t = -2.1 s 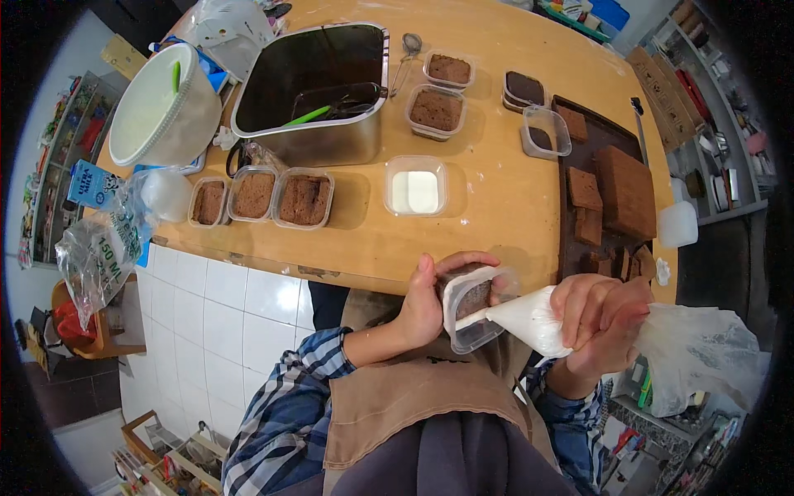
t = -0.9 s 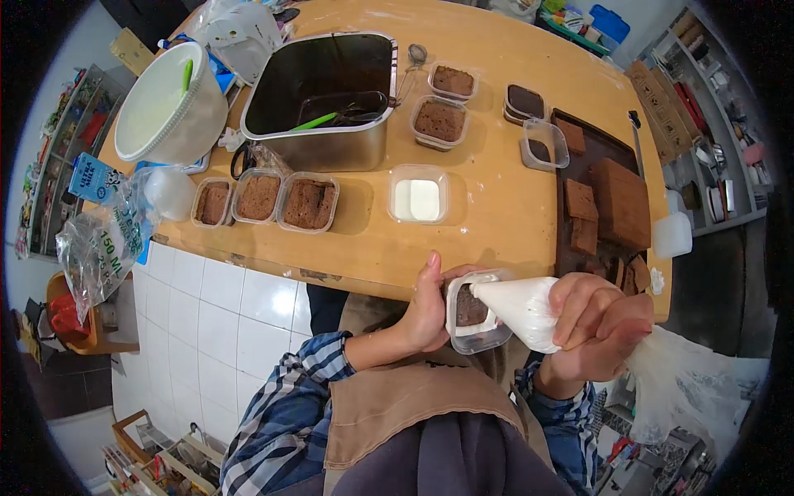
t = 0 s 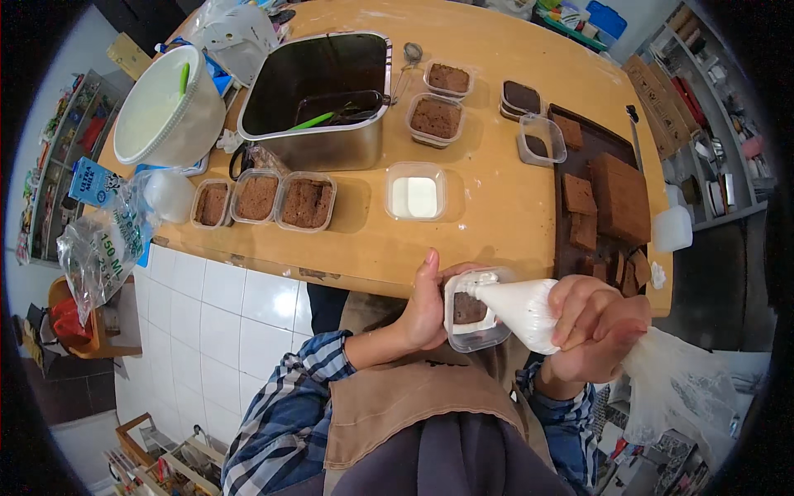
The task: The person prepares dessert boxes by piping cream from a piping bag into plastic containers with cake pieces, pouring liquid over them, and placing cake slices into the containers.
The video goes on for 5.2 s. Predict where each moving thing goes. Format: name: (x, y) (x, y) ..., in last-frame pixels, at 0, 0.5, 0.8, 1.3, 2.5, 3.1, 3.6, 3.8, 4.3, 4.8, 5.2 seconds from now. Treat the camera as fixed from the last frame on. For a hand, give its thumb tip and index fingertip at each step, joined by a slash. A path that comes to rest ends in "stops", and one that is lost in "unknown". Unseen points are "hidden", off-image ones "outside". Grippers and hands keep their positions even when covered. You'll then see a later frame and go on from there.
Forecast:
clear plastic dessert box with cake and piped cream: (478, 309) (477, 308) (478, 304) (477, 304) (476, 309) (476, 267) (489, 272) (491, 275) (495, 287) (504, 292) (503, 295)
piping bag of white cream: (543, 315) (554, 318) (527, 328) (531, 333) (541, 314) (662, 280) (628, 265) (605, 277) (582, 275) (577, 271) (575, 273)
left hand: (427, 245)/(496, 270) (426, 244)/(494, 270) (427, 245)/(491, 267) (425, 246)/(490, 268) (425, 246)/(493, 268) (432, 236)/(486, 238) (453, 237)/(500, 244) (459, 237)/(510, 260) (463, 245)/(512, 268) (470, 249)/(518, 293) (470, 250)/(516, 296)
right hand: (647, 330)/(601, 330) (656, 332)/(609, 331) (644, 347)/(593, 344) (644, 345)/(593, 348) (646, 333)/(603, 333) (711, 277)/(688, 295) (687, 246)/(666, 278) (680, 244)/(660, 278) (665, 244)/(645, 267) (651, 241)/(631, 268) (646, 234)/(628, 266)

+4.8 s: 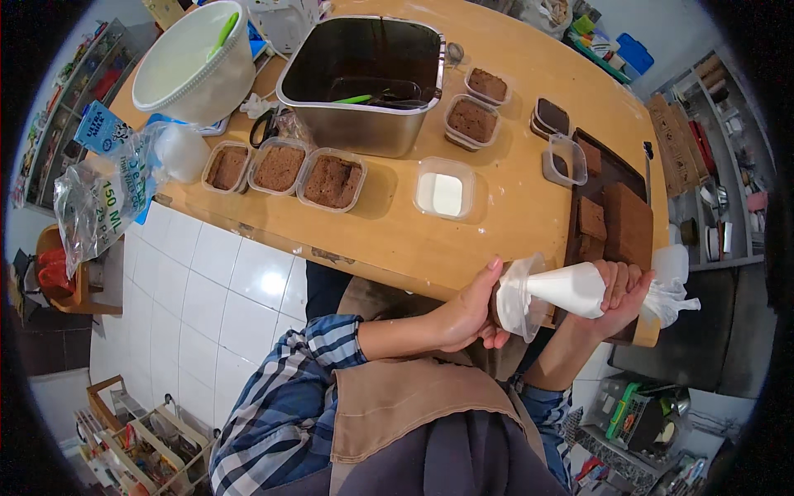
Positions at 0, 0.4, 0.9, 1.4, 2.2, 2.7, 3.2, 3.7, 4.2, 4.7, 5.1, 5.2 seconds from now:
piping bag of white cream: (584, 289) (582, 290) (578, 293) (573, 305) (602, 303) (581, 303) (582, 297) (586, 292) (586, 307) (585, 305) (588, 303) (598, 298)
left hand: (491, 253)/(528, 302) (492, 254)/(526, 304) (490, 251)/(533, 292) (485, 251)/(531, 285) (494, 266)/(520, 264) (501, 296)/(521, 257) (502, 310)/(524, 257) (513, 323)/(531, 261) (506, 321)/(524, 263) (505, 315)/(525, 265) (508, 316)/(526, 263) (517, 320)/(525, 259)
right hand: (655, 271)/(635, 293) (651, 264)/(633, 291) (652, 259)/(633, 287) (649, 259)/(630, 287) (669, 283)/(647, 307) (644, 269)/(628, 297) (646, 270)/(628, 297) (649, 271)/(630, 298) (647, 271)/(632, 296) (648, 261)/(634, 286) (649, 262)/(636, 289) (656, 270)/(640, 295)

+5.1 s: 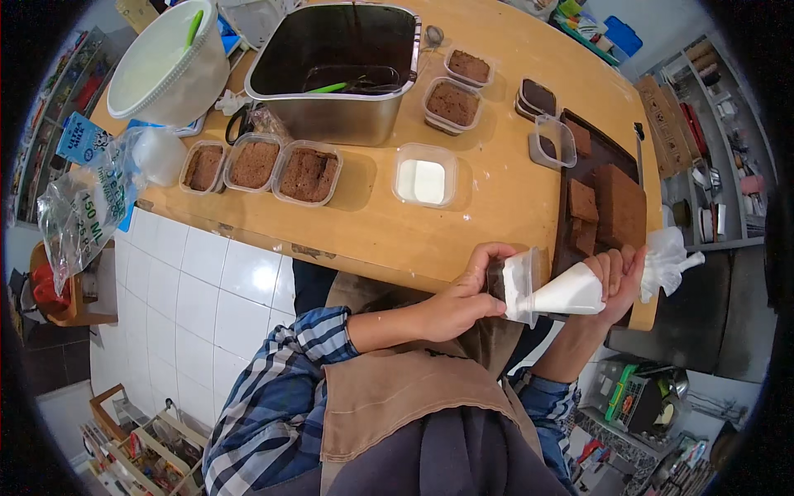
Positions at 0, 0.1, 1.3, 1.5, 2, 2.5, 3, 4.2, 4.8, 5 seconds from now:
clear plastic dessert box with cake and piped cream: (514, 285) (515, 283) (523, 293) (523, 296) (517, 300) (516, 308) (513, 309) (513, 309) (505, 260) (507, 217)
piping bag of white cream: (582, 290) (592, 285) (583, 300) (583, 296) (601, 309) (589, 325) (582, 326) (571, 350) (632, 335) (632, 336)
left hand: (498, 307)/(515, 250) (508, 311)/(514, 247) (508, 315)/(521, 256) (504, 314)/(523, 260) (508, 321)/(518, 264) (514, 328)/(499, 281) (515, 333)/(496, 279) (509, 341)/(502, 280) (505, 296)/(488, 214) (504, 243)/(486, 185)
right hand: (644, 248)/(632, 275) (652, 255)/(636, 282) (653, 271)/(630, 297) (652, 270)/(632, 295) (682, 337)/(655, 347) (676, 376)/(639, 372) (668, 385)/(630, 377) (678, 383)/(640, 373) (694, 342)/(669, 360) (688, 341)/(664, 360)

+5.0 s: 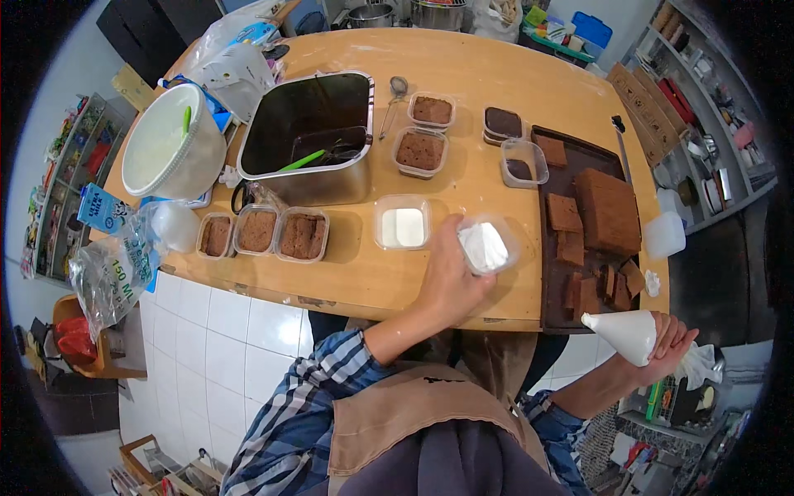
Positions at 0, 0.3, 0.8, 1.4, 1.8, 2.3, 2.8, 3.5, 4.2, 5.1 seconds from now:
clear plastic dessert box with cake and piped cream: (486, 246) (485, 259) (384, 268) (396, 276) (385, 283) (390, 285) (396, 286) (394, 290) (381, 291) (381, 291)
piping bag of white cream: (633, 335) (620, 332) (479, 278) (465, 258) stops
square chocolate cake slice: (589, 295) (589, 295) (589, 295) (589, 295) (589, 295) (589, 296) (610, 290) (437, 289) (406, 287) (379, 304)
left hand: (488, 270)/(461, 219) (487, 284)/(460, 233) (407, 295)/(348, 246) (418, 303)/(363, 252) (400, 310)/(350, 257) (405, 311)/(357, 260) (411, 310)/(369, 262) (407, 316)/(376, 262) (413, 336)/(368, 265) (337, 320)/(355, 271)
right hand: (695, 325)/(672, 351) (681, 313)/(662, 339) (489, 198)/(483, 227) (577, 236)/(588, 223) (598, 252)/(606, 237) (577, 320)/(601, 297) (619, 302)/(620, 297) (467, 296)/(466, 274) (428, 294)/(433, 275) (415, 330)/(399, 315)

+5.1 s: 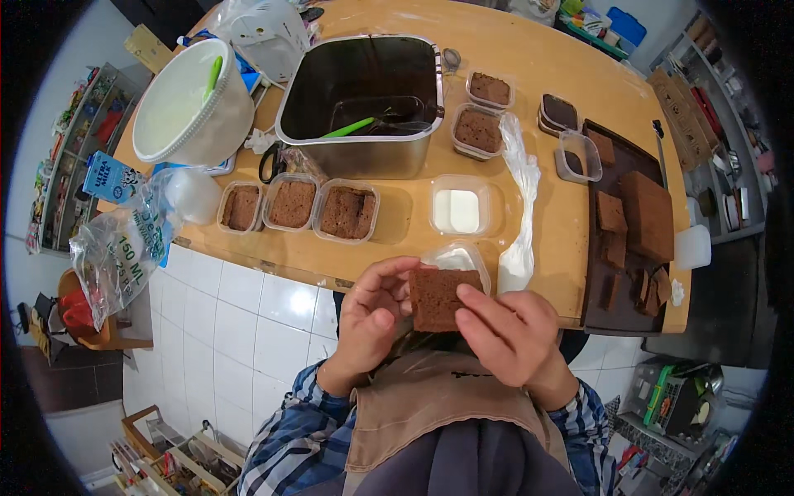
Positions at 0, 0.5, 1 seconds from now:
square chocolate cake slice: (444, 300) (452, 286) (457, 277)
left hand: (395, 316)/(410, 259) (427, 307)/(417, 260) (435, 319)/(399, 253)
right hand: (476, 327)/(465, 313) (476, 320)/(481, 285) (476, 306)/(484, 279)

